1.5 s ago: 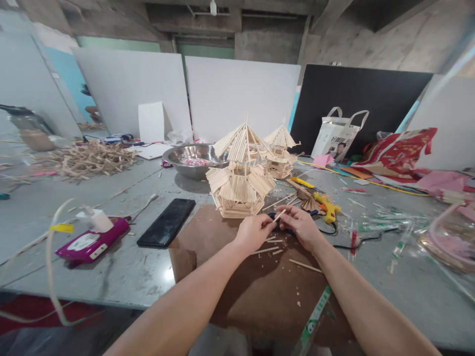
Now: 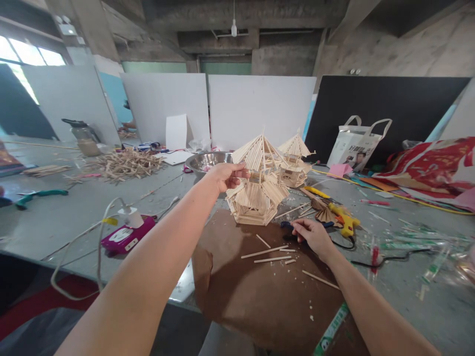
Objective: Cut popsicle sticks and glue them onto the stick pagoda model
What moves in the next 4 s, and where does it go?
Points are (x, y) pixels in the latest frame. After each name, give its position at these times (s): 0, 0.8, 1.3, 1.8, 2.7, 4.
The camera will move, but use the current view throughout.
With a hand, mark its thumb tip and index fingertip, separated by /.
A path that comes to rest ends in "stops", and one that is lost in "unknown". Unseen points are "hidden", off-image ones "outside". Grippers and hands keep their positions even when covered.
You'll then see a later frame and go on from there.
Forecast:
yellow hot glue gun: (344, 219) (344, 219) (346, 214) (351, 206) (315, 213) (311, 219)
short wooden stick: (243, 172) (247, 172) (253, 198) (273, 212) (279, 214) (274, 215)
left hand: (246, 165)/(247, 171) (246, 164)/(246, 170) (256, 199)/(256, 206) (275, 215)/(273, 225) stops
right hand: (293, 224)/(291, 226) (315, 214)/(312, 214) (342, 219)/(351, 224) (348, 218)/(347, 221) (306, 225)/(305, 223) (300, 229)/(298, 223)

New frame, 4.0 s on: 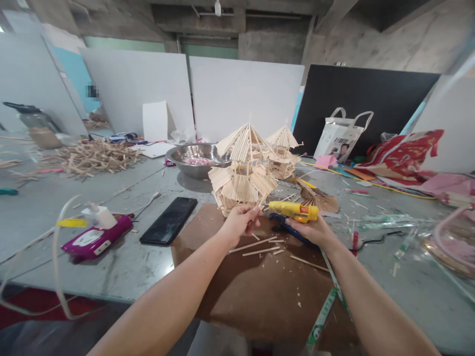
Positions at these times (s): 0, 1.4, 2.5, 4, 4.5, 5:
yellow hot glue gun: (298, 211) (307, 205) (312, 200) (238, 135) (261, 128) (295, 148)
short wooden stick: (262, 209) (270, 207) (264, 208) (232, 185) (222, 178) (226, 164)
left hand: (261, 208)/(261, 216) (262, 211)/(262, 219) (261, 209)/(261, 219) (233, 195)/(240, 199) (220, 182)/(228, 188) (227, 160)/(229, 168)
right hand: (287, 221)/(286, 215) (293, 215)/(294, 212) (298, 208)/(299, 209) (241, 152)/(257, 155) (257, 144)/(270, 154) (286, 164)/(289, 167)

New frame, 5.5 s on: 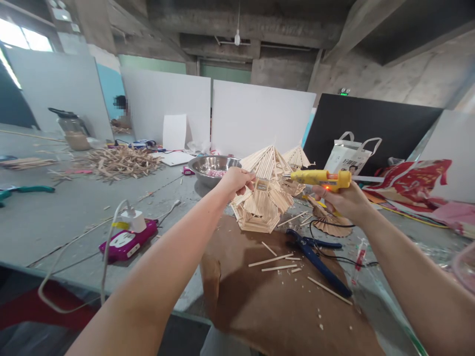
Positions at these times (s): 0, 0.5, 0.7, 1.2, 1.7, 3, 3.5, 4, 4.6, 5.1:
yellow hot glue gun: (327, 179) (344, 218) (348, 223) (353, 223) (355, 224) (352, 228) (345, 226) (339, 224) stops
long wooden stick: (270, 260) (270, 260) (270, 260) (270, 260) (270, 260) (279, 255) (280, 254) (248, 182) (250, 179) (253, 180)
left hand: (258, 174)/(256, 182) (258, 174)/(258, 180) (256, 174)/(257, 180) (256, 174)/(256, 179) (257, 173)/(257, 178) (280, 248)/(274, 248) (271, 254)/(267, 254) (251, 184)/(252, 185) (251, 182)/(251, 176) (257, 180)/(257, 182)
right hand: (313, 191)/(315, 193) (339, 220)/(334, 225) (340, 226)/(335, 231) (343, 225)/(337, 230) (341, 225)/(334, 229) (345, 229)/(344, 227) unknown

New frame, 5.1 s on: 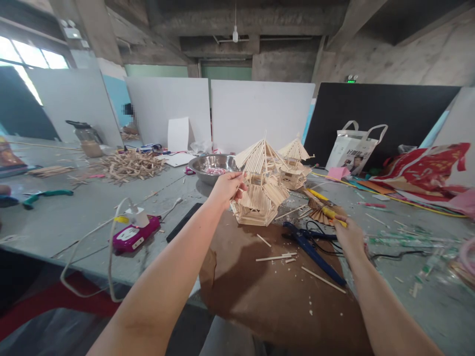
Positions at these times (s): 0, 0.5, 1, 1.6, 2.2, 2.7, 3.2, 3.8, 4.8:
blue-handled cutter: (308, 243) (308, 243) (308, 243) (308, 243) (305, 237) (329, 212) stops
long wooden stick: (243, 175) (246, 176) (247, 177) (244, 170) (282, 213) (277, 211) (280, 213) (287, 224) (288, 224)
left hand: (246, 175)/(247, 177) (246, 174)/(248, 178) (246, 171)/(247, 179) (243, 173)/(246, 180) (279, 220)/(274, 236) (274, 218)/(274, 229) (276, 220)/(281, 226) (284, 230)/(282, 237) (282, 229)/(279, 239)
right hand: (335, 221)/(335, 218) (335, 220)/(335, 218) (335, 221)/(334, 218) (333, 219)/(332, 214) (307, 249)/(312, 247) (321, 222)/(327, 223) (328, 226)/(323, 224) (323, 232)/(318, 221) (324, 229)/(319, 230)

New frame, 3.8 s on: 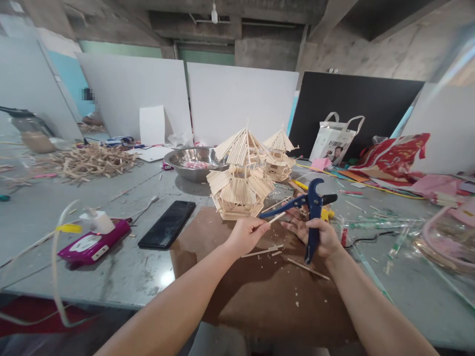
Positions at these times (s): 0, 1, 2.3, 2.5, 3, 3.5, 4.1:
blue-handled cutter: (312, 206) (313, 206) (281, 224) stops
right hand: (308, 225)/(303, 214) (309, 222)/(304, 222) (289, 237)/(279, 217) (286, 239)/(276, 219) (286, 240)/(278, 219) (286, 240)/(279, 222) (284, 236)/(282, 228)

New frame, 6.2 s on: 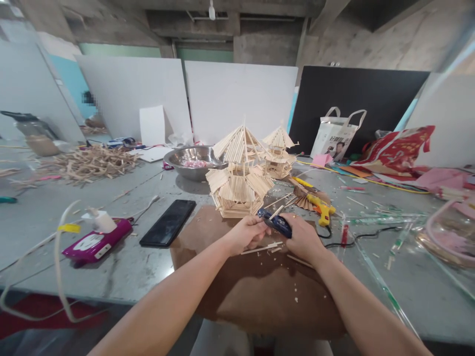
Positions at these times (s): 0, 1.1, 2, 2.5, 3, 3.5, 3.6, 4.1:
long wooden stick: (273, 215) (273, 214) (269, 214) (269, 224) (269, 227) (269, 221) (271, 220) (276, 221)
right hand: (281, 233)/(277, 218) (284, 233)/(277, 215) (278, 230)/(284, 211) (273, 225)/(270, 223) (274, 225)/(278, 233) (281, 220)/(274, 214) (279, 220)/(274, 217) (277, 224)/(273, 220)

